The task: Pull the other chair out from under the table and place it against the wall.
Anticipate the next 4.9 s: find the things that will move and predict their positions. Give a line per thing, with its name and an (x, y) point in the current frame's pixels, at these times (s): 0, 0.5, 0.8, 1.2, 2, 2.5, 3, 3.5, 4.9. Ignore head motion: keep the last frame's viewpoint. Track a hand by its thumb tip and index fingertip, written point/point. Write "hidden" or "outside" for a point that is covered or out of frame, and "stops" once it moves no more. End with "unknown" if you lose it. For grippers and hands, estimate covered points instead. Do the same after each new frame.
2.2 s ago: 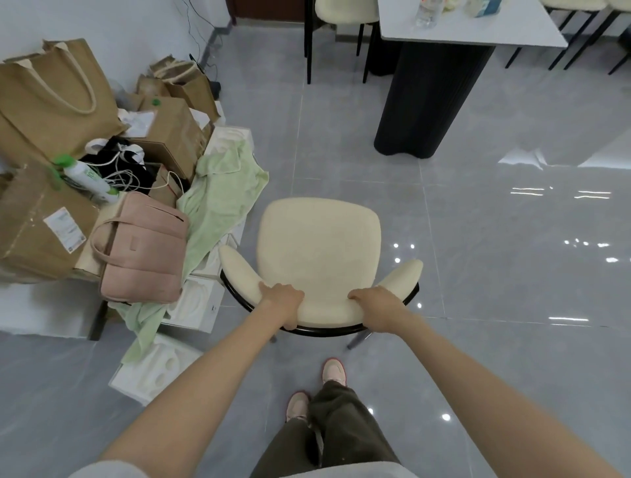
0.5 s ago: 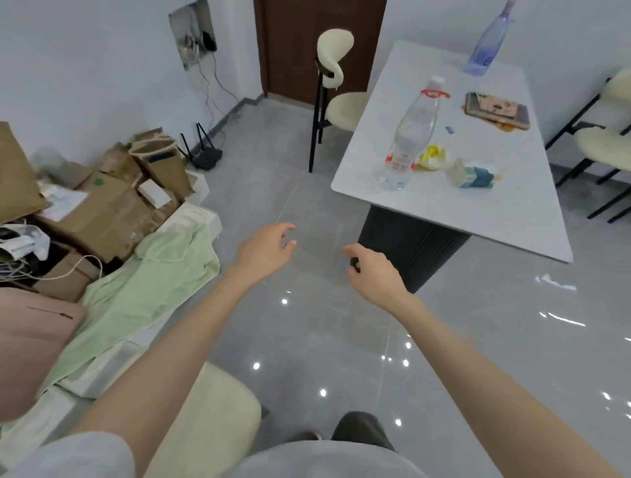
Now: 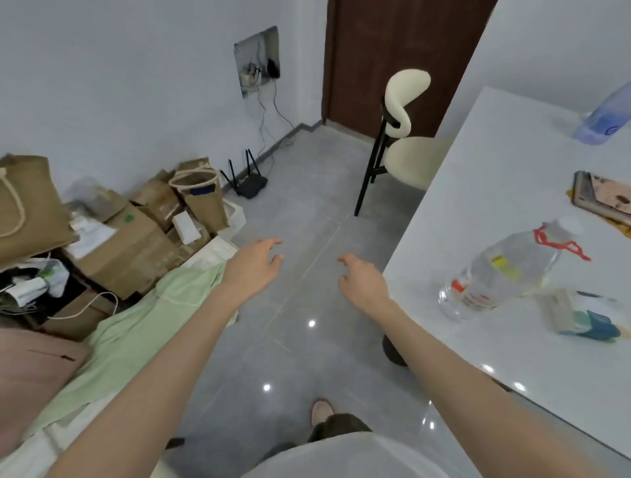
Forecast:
cream chair with black legs: (409, 156) (409, 156) (409, 156) (409, 156) (418, 149) (418, 157) (410, 157) (387, 145) (321, 169)
left hand: (279, 253)/(279, 237) (280, 145)/(282, 138) (295, 89)/(299, 85) (340, 71)/(345, 66) (387, 74)/(406, 74) (399, 81)/(404, 88) (387, 84)/(392, 92) (352, 95)/(360, 98) (279, 160)/(285, 161)
right hand: (347, 276)/(341, 257) (328, 167)/(325, 158) (338, 115)/(339, 110) (366, 85)/(371, 79) (384, 84)/(396, 92) (385, 95)/(395, 99) (378, 101)/(384, 104) (366, 109)/(370, 105) (317, 173)/(315, 168)

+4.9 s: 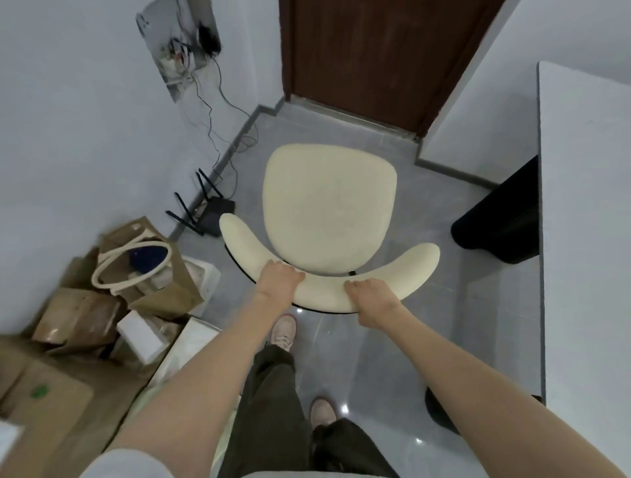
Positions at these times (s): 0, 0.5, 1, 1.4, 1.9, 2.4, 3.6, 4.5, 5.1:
cream chair with black legs: (327, 222) (323, 323) (312, 420) outside outside outside outside outside hidden
left hand: (289, 285)/(297, 274) (279, 416)/(289, 391) outside outside outside outside outside unknown
right hand: (362, 304)/(352, 285) (370, 437)/(358, 399) outside outside outside outside outside unknown

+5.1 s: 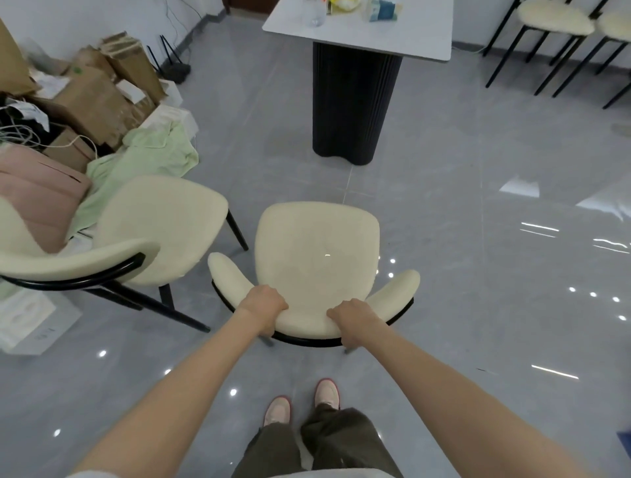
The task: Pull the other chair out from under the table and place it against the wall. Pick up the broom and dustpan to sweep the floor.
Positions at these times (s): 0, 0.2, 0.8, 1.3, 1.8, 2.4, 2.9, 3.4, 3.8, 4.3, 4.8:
cream chair with black legs: (317, 268) (301, 275) (257, 276) stops
blue long-handled dustpan: (625, 442) (625, 442) (625, 442) (625, 442) (625, 442) (625, 442) (625, 442) (625, 442) (625, 442) outside outside
left hand: (270, 321)/(278, 310) (246, 332)/(255, 321) (175, 330)/(198, 316) (214, 311)/(235, 308) (371, 302)/(383, 291) outside outside outside outside outside outside
right hand: (345, 336)/(337, 318) (324, 342)/(314, 324) (247, 348)/(238, 327) (276, 337)/(263, 325) (457, 363)/(444, 337) outside outside outside outside outside outside

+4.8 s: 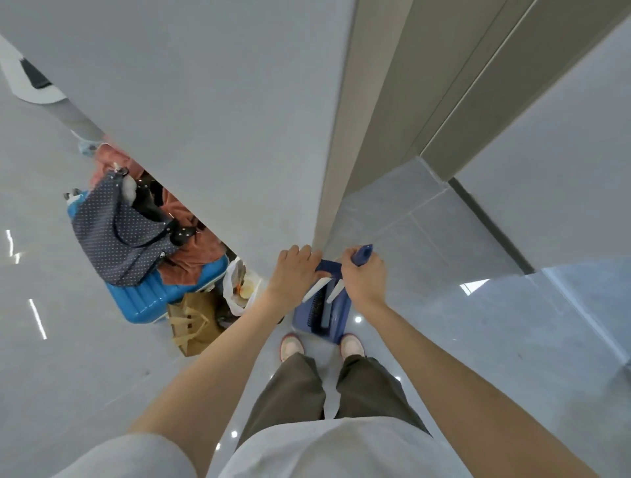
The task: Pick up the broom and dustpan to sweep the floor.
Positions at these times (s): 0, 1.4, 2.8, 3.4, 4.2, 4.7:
blue broom with white handle: (335, 291) (340, 294) outside outside outside outside
blue long-handled dustpan: (315, 307) (338, 331) outside outside outside hidden
left hand: (325, 276)/(304, 280) (313, 317)/(305, 321) outside outside outside unknown
right hand: (351, 253)/(350, 269) (351, 319)/(360, 322) outside outside outside unknown

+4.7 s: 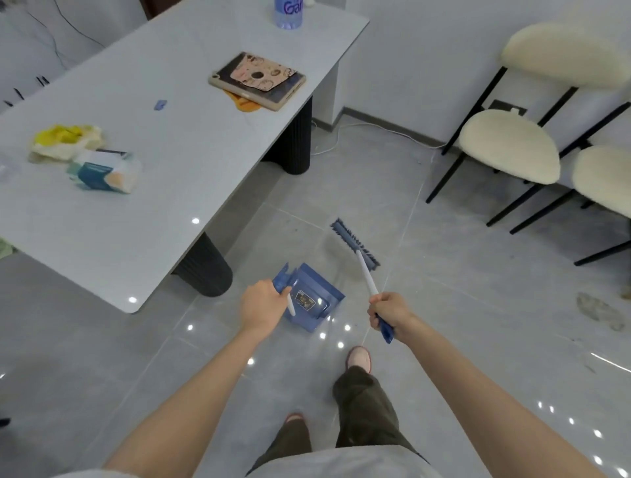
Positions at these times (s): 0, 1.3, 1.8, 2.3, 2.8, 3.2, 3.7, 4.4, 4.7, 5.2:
blue broom with white handle: (367, 276) (430, 87) (413, 74) (398, 102) (379, 137) (350, 138) (331, 135) (332, 150) (306, 151) (341, 174)
blue long-handled dustpan: (308, 298) (380, 97) (381, 82) (373, 95) (367, 148) (356, 167) (337, 169) (349, 176) (345, 193) (343, 193)
left hand: (285, 288)/(278, 302) (371, 89)/(362, 99) (373, 82)/(364, 90) (368, 97)/(362, 107) (358, 150)/(356, 160) (346, 176)/(352, 187) (329, 180)/(335, 186) (339, 192)/(350, 196) (339, 211)/(351, 215) (335, 212)/(344, 218)
right hand: (376, 314)/(372, 307) (438, 107)/(436, 101) (424, 85)/(427, 84) unknown

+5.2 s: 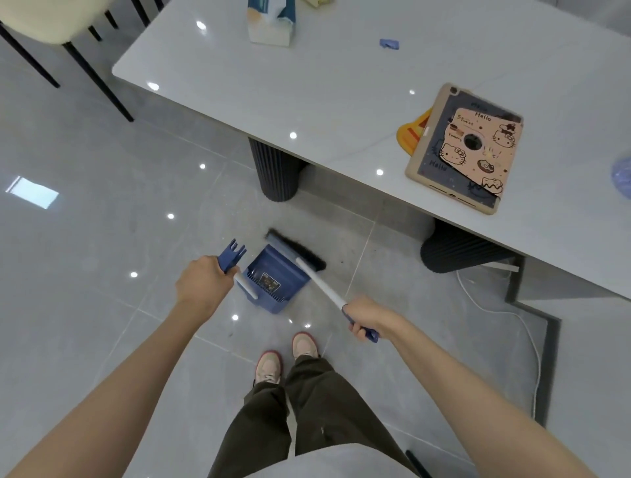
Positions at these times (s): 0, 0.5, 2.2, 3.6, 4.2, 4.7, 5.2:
blue broom with white handle: (319, 282) (291, 260) (185, 271) (130, 329) (137, 275) (94, 319) (46, 322)
blue long-handled dustpan: (272, 281) (246, 286) (74, 291) (56, 319) (31, 329) outside outside
left hand: (233, 267)/(222, 280) (202, 282)/(190, 302) (50, 273)/(16, 288) (29, 293)/(10, 305) outside outside outside
right hand: (352, 316)/(347, 321) (332, 286)/(328, 294) (202, 305)/(197, 308) (167, 363)/(170, 376) (162, 307)/(159, 322) (117, 356)/(119, 366) (102, 340)/(91, 350)

